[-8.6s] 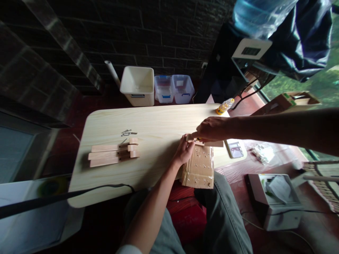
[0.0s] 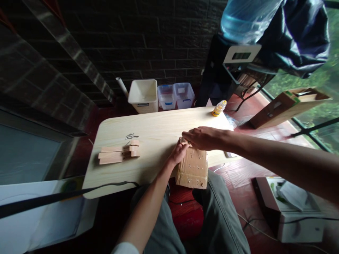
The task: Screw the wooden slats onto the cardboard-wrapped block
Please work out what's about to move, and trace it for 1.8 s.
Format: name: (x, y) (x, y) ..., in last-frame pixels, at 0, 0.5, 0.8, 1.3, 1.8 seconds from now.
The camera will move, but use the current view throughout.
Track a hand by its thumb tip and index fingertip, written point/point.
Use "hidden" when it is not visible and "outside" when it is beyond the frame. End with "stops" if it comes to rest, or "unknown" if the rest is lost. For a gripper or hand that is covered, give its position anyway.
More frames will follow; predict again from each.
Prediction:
cardboard-wrapped block: (193, 167) (193, 167) (194, 175) stops
wooden slat with end block: (200, 144) (203, 146) (206, 154) (206, 154) (208, 156)
yellow and black screwdriver: (194, 139) (196, 143) (197, 145) (203, 145) (206, 148)
left hand: (189, 142)/(187, 147) (191, 143)/(191, 145) (196, 148)/(195, 148) (196, 151)/(195, 144) (201, 157)/(194, 151)
right hand: (191, 143)/(188, 140) (194, 144)/(190, 140) (198, 148)/(194, 145) (205, 146)/(202, 144) (209, 148)/(206, 145)

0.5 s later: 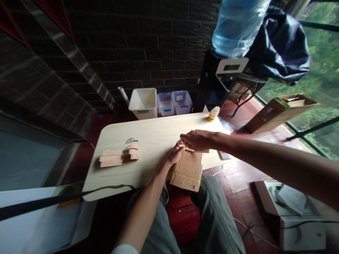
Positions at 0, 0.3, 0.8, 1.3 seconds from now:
cardboard-wrapped block: (188, 169) (189, 176) stops
wooden slat with end block: (197, 150) (200, 156) stops
yellow and black screwdriver: (189, 146) (190, 148) (196, 147) (198, 150)
left hand: (186, 147)/(186, 148) (190, 151)/(190, 151) (191, 154)/(190, 148) (195, 159)/(188, 154)
right hand: (187, 147)/(184, 143) (191, 150)/(188, 147) (197, 148)/(195, 146) (201, 150)/(199, 147)

